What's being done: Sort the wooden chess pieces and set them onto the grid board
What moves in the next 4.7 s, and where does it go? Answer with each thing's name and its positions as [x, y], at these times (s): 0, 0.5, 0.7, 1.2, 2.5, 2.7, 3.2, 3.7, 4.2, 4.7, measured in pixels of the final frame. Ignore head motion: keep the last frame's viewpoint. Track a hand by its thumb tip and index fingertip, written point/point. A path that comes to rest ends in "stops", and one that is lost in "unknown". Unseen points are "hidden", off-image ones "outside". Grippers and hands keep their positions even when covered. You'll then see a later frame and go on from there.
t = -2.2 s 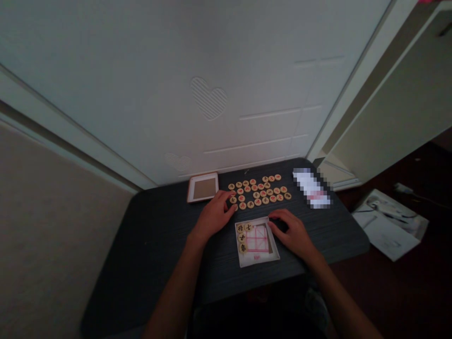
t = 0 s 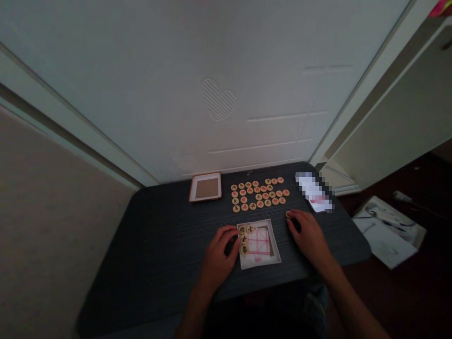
round wooden chess piece: [289, 215] [276, 224] [279, 223] [266, 228] [258, 228] stops
right hand: [289, 222]/[287, 214] [278, 232]/[275, 227] [279, 229]/[278, 224] [269, 237]/[265, 230] [264, 241]/[256, 239] [264, 243]/[255, 241] [262, 248]/[251, 245] [260, 249]/[249, 245] [265, 246]/[254, 242] [267, 247]/[256, 242]

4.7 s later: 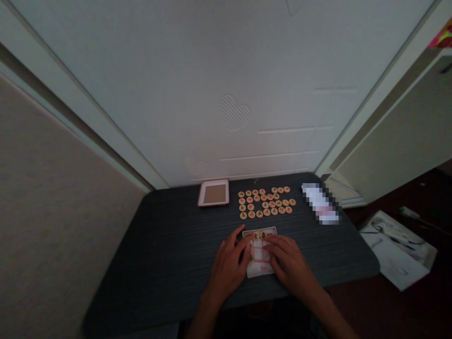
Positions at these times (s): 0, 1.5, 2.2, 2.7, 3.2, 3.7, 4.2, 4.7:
round wooden chess piece: [249, 193] [249, 193] [249, 193] [249, 193] [248, 191] [248, 188] [248, 187] [259, 195]
left hand: [247, 249]/[255, 236] [239, 209]/[240, 205] [239, 210]/[241, 212] [244, 191]/[247, 188] [248, 191]/[248, 189] [250, 189]/[248, 188] [249, 189]/[249, 188] [261, 201]/[261, 193]
right hand: [275, 256]/[264, 249] [299, 237]/[295, 238] stops

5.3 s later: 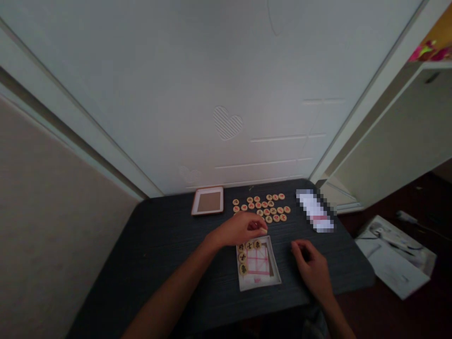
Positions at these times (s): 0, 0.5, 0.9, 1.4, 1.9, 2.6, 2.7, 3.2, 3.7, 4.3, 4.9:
round wooden chess piece: [263, 231] [266, 246] stops
left hand: [266, 235]/[267, 234] [267, 252]/[266, 249] [267, 249]/[268, 240] [266, 250]/[265, 242] [264, 252]/[261, 239] [266, 251]/[264, 239] [267, 252]/[264, 239] [234, 211]/[234, 209] [238, 210]/[233, 223] [240, 239]/[240, 234] [247, 253]/[254, 239]
right hand: [294, 246]/[292, 247] [294, 246]/[292, 247] [294, 246]/[292, 247] [295, 246]/[292, 246] [294, 245]/[291, 246] [294, 245]/[291, 246] [294, 245]/[291, 247] [295, 246]/[291, 247] [294, 245]/[292, 247] [285, 248]/[284, 242] [261, 250]/[257, 237]

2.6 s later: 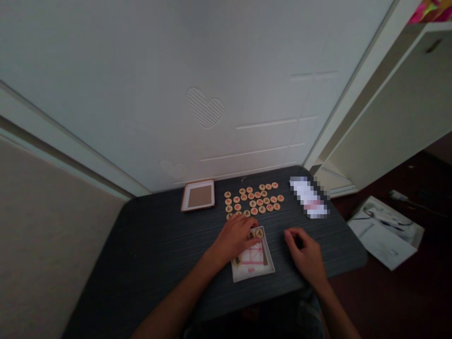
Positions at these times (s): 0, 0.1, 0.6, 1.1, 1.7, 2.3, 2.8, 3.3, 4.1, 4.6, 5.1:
left hand: [259, 242]/[257, 230] [260, 242]/[257, 230] [224, 204]/[224, 202] [227, 203]/[224, 217] [231, 232]/[232, 227] [239, 246]/[246, 231] [231, 243]/[235, 233] [234, 248]/[237, 234] [225, 248]/[228, 242] [224, 249]/[229, 246] [221, 248]/[227, 247]
right hand: [287, 234]/[284, 235] [287, 234]/[285, 236] [287, 235]/[285, 235] [287, 234]/[285, 235] [278, 238]/[277, 232] [254, 241]/[250, 229] [262, 245]/[259, 230] [257, 244]/[255, 228] [276, 218]/[274, 211] [247, 216]/[243, 211] [235, 226]/[223, 227]

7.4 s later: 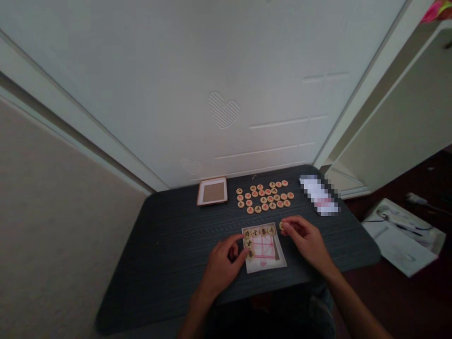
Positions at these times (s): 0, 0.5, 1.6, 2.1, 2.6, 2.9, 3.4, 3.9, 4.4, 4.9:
round wooden chess piece: [282, 226] [262, 249] [251, 265] hidden hidden hidden [251, 266] stops
left hand: [246, 250]/[245, 239] [247, 249]/[251, 238] [245, 248]/[249, 238] [249, 260]/[245, 241] [253, 258]/[242, 240] [253, 260]/[243, 237] [249, 257]/[243, 236] [246, 258]/[242, 235] stops
right hand: [285, 226]/[282, 223] [264, 250]/[261, 247] [253, 263]/[251, 267] [260, 252]/[255, 254] [260, 249]/[253, 252] [260, 248]/[252, 251] [261, 250]/[253, 249] [251, 262]/[254, 262] stops

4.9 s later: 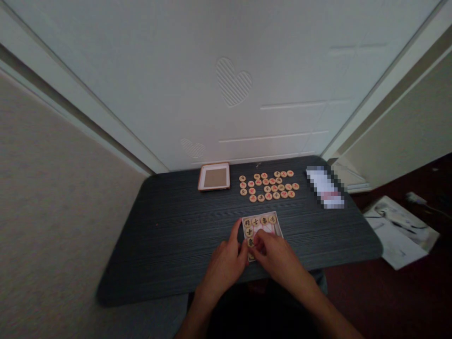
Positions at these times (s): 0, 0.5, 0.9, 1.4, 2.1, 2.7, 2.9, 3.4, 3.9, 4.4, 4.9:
left hand: [246, 242]/[239, 222] [247, 242]/[241, 221] [247, 242]/[240, 222] [247, 242]/[242, 220] [256, 227]/[258, 214] [263, 226]/[266, 216] [261, 225]/[262, 213] [233, 218]/[237, 217] [233, 219]/[236, 219] [233, 209]/[238, 208] [241, 196]/[244, 194]
right hand: [253, 248]/[255, 250] [257, 241]/[254, 242] [258, 237]/[253, 236] [259, 236]/[251, 233] [268, 225]/[263, 213] [276, 224]/[269, 212] [275, 225]/[270, 212] [293, 220]/[289, 219] [295, 218]/[303, 231] [293, 219]/[303, 235] [293, 219]/[303, 235]

